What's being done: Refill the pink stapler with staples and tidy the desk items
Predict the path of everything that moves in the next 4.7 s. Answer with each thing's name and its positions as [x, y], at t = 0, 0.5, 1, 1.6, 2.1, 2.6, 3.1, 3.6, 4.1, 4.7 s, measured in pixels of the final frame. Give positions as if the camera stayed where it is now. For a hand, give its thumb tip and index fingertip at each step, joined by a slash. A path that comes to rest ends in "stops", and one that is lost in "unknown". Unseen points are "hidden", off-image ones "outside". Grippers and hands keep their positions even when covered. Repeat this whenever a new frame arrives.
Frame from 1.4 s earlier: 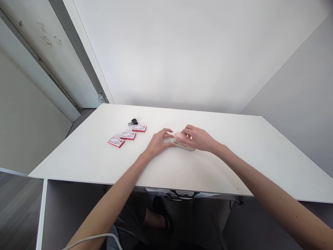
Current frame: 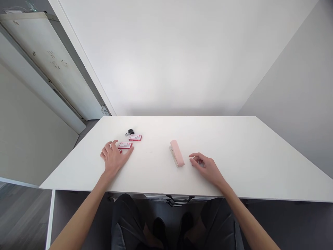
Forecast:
red and white staple box: hidden [121, 148] [135, 152] [154, 158] [160, 159] [155, 156] [168, 153] [168, 156] stops
red and white staple box: [124, 145] [126, 142] [136, 136] [163, 155] [171, 157] [172, 159] [172, 159] [170, 164] stops
red and white staple box: [135, 138] [135, 138] [137, 138] [165, 160] [171, 164] [169, 166] stops
left hand: [132, 148]/[117, 141] [131, 145]/[123, 138] [141, 138]/[132, 133] [163, 165]/[164, 148] [170, 169]/[171, 150] [166, 167]/[167, 144] [165, 150]/[165, 140] [171, 168]/[167, 145] [171, 169]/[167, 146] [138, 139]/[132, 130]
right hand: [191, 160]/[189, 159] [193, 156]/[191, 158] [194, 156]/[192, 158] [194, 157]/[191, 158] [186, 163]/[183, 162] [186, 164]/[183, 164] stops

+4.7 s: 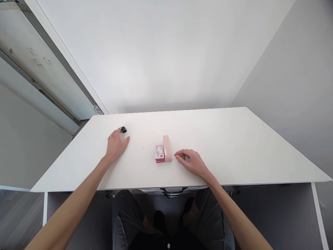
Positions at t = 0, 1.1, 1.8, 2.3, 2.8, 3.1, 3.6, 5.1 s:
pink stapler: [167, 149] [167, 149] [167, 149] [167, 149] [167, 149] [183, 146] [219, 138] [230, 137]
red and white staple box: [160, 151] [160, 151] [160, 151] [160, 151] [163, 153] [177, 150] [212, 140] [224, 141]
red and white staple box: [160, 160] [160, 160] [160, 160] [160, 160] [164, 161] [177, 157] [211, 145] [223, 145]
red and white staple box: [160, 162] [160, 162] [160, 162] [160, 162] [164, 163] [177, 159] [211, 148] [222, 148]
black binder clips: [123, 130] [160, 142] [160, 143] [160, 143] [161, 144] [173, 141] [204, 133] [216, 133]
left hand: [129, 137]/[123, 128] [147, 148]/[159, 139] [130, 146]/[133, 138] [120, 147]/[123, 139] [120, 147]/[123, 139] [120, 146]/[123, 139] [120, 146]/[124, 138] [125, 148]/[125, 140]
right hand: [178, 157]/[176, 159] [178, 156]/[176, 158] [182, 155]/[178, 156] [127, 159]/[132, 147] [140, 147]/[150, 137] [152, 144]/[160, 135] [185, 136]/[189, 128] [189, 143]/[192, 133]

